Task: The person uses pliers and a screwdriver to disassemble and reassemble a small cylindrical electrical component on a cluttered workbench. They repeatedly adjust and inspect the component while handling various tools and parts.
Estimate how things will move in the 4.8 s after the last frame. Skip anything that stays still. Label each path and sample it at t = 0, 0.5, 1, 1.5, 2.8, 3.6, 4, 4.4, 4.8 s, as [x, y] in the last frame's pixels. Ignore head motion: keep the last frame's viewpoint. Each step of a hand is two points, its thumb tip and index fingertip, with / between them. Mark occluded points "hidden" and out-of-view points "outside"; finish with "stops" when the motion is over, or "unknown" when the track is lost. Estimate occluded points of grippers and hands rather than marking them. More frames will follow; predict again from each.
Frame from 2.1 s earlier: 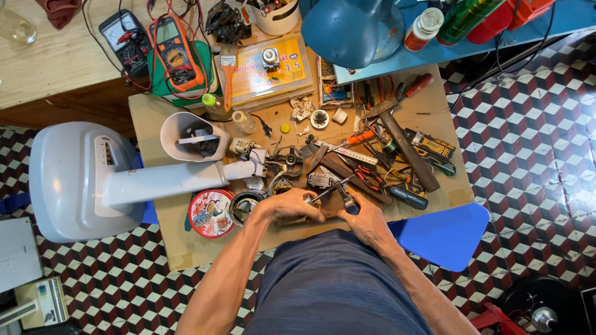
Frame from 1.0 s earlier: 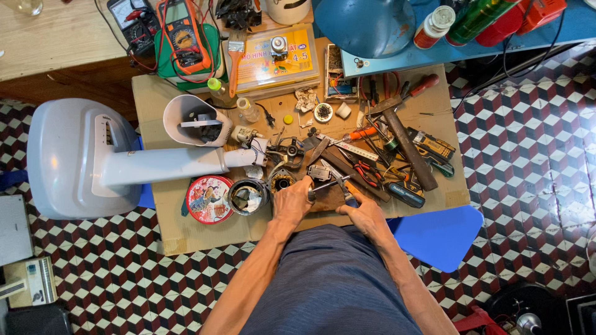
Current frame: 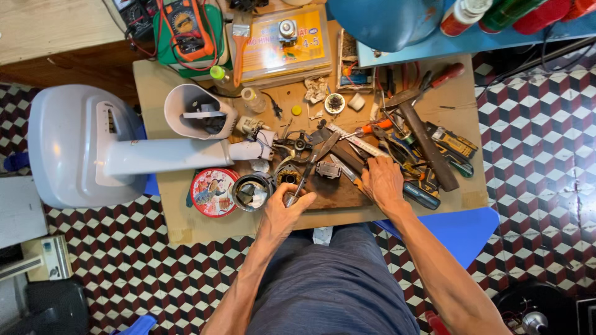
silver motor rotor with shaft: [298, 190] [309, 163] [334, 133] [329, 128] [327, 139] [322, 141] [324, 156] [323, 191] [339, 213]
black and yellow pliers: [384, 165] [394, 165] [406, 166] stops
red-handled needle-nose pliers: [378, 167] [374, 165] [365, 177] [367, 148] [359, 153] [357, 158] [351, 168] [348, 210] [367, 240]
left hand: [312, 197]/[304, 195] [317, 166]/[317, 171] [334, 131]/[338, 138] [326, 122]/[335, 132] [329, 139]/[331, 144] [324, 140]/[327, 145] [323, 169]/[309, 154] [314, 205]/[312, 196] [329, 229]/[329, 217]
right hand: [368, 170]/[374, 161] [372, 171]/[383, 164] [364, 176]/[354, 172] [363, 159]/[367, 157] [349, 160]/[349, 147] [345, 162]/[353, 162] [339, 173]/[351, 181] [341, 213]/[348, 215] [356, 239]/[362, 238]

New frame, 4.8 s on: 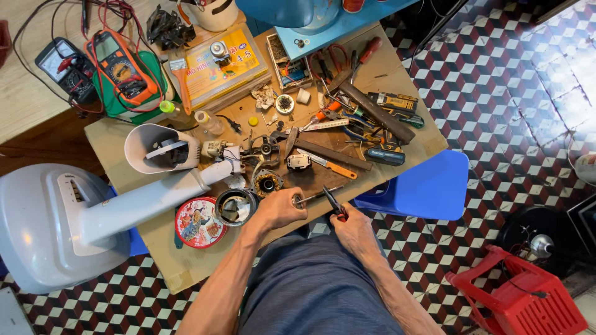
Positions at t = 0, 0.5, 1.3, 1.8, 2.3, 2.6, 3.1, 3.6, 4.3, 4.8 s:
silver motor rotor with shaft: [309, 198] [320, 190] [330, 180] [331, 188] [330, 184] [328, 182] [326, 187] [316, 183] [314, 176] [327, 169]
red-handled needle-nose pliers: [339, 210] [351, 197] [357, 185] [360, 192] [361, 186] [357, 184] [352, 185] [345, 178] [341, 169] [352, 173]
left hand: [305, 215]/[302, 205] [321, 210]/[317, 204] [326, 192]/[315, 189] [332, 204]/[327, 197] [332, 203]/[324, 197] [328, 197]/[317, 190] [327, 202]/[316, 196] [322, 201]/[311, 182] [322, 191]/[308, 183] [346, 173]/[324, 162]
right hand: [332, 215]/[338, 214] [348, 207]/[353, 206] [349, 189]/[358, 201] [352, 194]/[356, 196] [355, 193]/[359, 196] [349, 192]/[357, 195] [344, 193]/[353, 199] [335, 188]/[346, 199] [333, 178]/[344, 177] [346, 181]/[360, 172]

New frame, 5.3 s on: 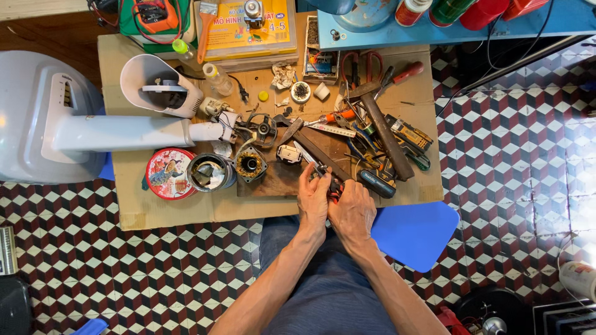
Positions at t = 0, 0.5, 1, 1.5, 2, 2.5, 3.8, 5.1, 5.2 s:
silver motor rotor with shaft: [319, 174] [315, 179] [314, 176] [305, 174] [298, 184] [304, 172] [330, 146] [328, 141] [328, 140]
red-handled needle-nose pliers: [334, 190] [330, 189] [328, 188] [321, 203] [299, 222] [297, 214] [318, 189] stops
small hammer with dark wooden handle: [319, 154] [319, 154] [319, 154] [319, 154] [317, 156] [342, 148] [354, 164] [356, 155] [362, 156]
left hand: [326, 178]/[315, 166] [329, 185]/[324, 178] [327, 175]/[312, 164] [312, 169]/[314, 165] [303, 180]/[302, 181] [307, 170]/[305, 169] [335, 146]/[329, 145] [333, 141]/[329, 141] [334, 139]/[331, 140]
right hand: [329, 195]/[343, 191] [333, 195]/[344, 171] [326, 202]/[343, 172] [314, 230]/[331, 188] [318, 164]/[320, 148] [343, 162]/[350, 158] [349, 173]/[356, 171] [350, 167]/[356, 167] [352, 168]/[361, 166]

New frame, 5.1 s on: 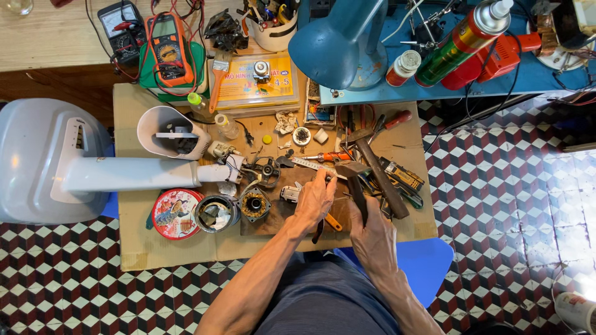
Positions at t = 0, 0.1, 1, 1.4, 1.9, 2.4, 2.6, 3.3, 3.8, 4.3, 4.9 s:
silver motor rotor with shaft: [329, 178] [329, 177] [330, 177] [329, 177] [322, 175] [324, 178] [321, 190] [326, 205] [340, 216] [348, 212] [343, 205]
red-handled needle-nose pliers: [320, 221] [321, 221] [324, 221] [323, 221] [319, 219] [322, 229] [298, 235] [307, 248] [322, 249] [315, 243] [312, 234]
small hammer with dark wooden handle: [359, 199] [366, 201] [354, 199] [353, 197] [362, 197] [342, 204] stops
left hand: [334, 178]/[330, 178] [335, 177]/[331, 177] [335, 177]/[331, 173] [334, 177]/[330, 172] [329, 173]/[327, 173] [339, 178]/[339, 179] [321, 180]/[326, 187] [309, 188]/[318, 198] [326, 196]/[332, 205] [333, 189]/[339, 202] [324, 183]/[340, 188]
right hand: [353, 206]/[358, 205] [355, 208]/[362, 206] [346, 205]/[351, 200] [345, 202]/[351, 194] [357, 206]/[361, 202] [333, 200]/[341, 173] [323, 197]/[321, 195] [332, 214]/[334, 209] [345, 224]/[348, 219] [350, 222]/[356, 223] [347, 213]/[346, 223]

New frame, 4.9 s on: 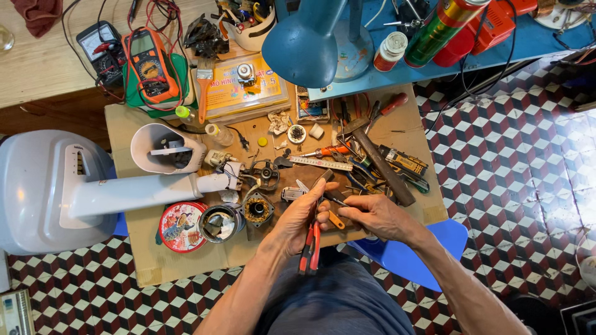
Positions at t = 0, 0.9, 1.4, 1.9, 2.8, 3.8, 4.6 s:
silver motor rotor with shaft: [341, 203] [356, 216] [287, 216] [262, 212] [278, 195] [281, 208] [288, 189]
red-handled needle-nose pliers: [312, 236] [325, 198] [315, 189] [320, 185] [328, 193] [329, 198] [378, 199]
left hand: [318, 183]/[335, 186] [321, 167]/[319, 165] [285, 212]/[286, 204] [273, 218]/[268, 199] [280, 210]/[278, 181] [285, 221]/[278, 209] [296, 198]/[288, 196]
right hand: [345, 210]/[346, 220] [350, 205]/[345, 208] [313, 222]/[308, 210] [317, 196]/[326, 185] [326, 203]/[327, 185] [320, 203]/[327, 202] [367, 199]/[372, 208]

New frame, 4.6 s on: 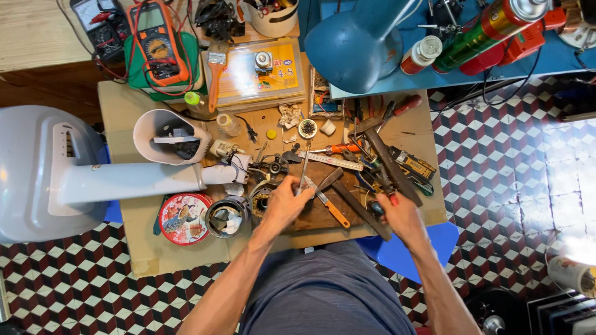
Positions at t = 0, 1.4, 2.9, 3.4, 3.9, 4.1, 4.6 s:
silver motor rotor with shaft: [302, 181] [321, 169] hidden hidden hidden hidden hidden
red-handled needle-nose pliers: [391, 195] [360, 189] [329, 159] stops
green motor rotor with shaft: hidden hidden [378, 149] [382, 167] [355, 189] [352, 188] [365, 197]
left hand: [311, 191]/[301, 187] [339, 182]/[336, 168] [331, 154]/[325, 152] [322, 152]/[327, 149] [309, 158]/[314, 155] [315, 161]/[312, 157] [329, 162]/[327, 158]
right hand: [381, 195]/[383, 203] [358, 192]/[368, 190] [377, 150]/[381, 150] [391, 141]/[386, 148] [342, 177]/[340, 183] [341, 179]/[338, 180] [344, 173]/[340, 181]

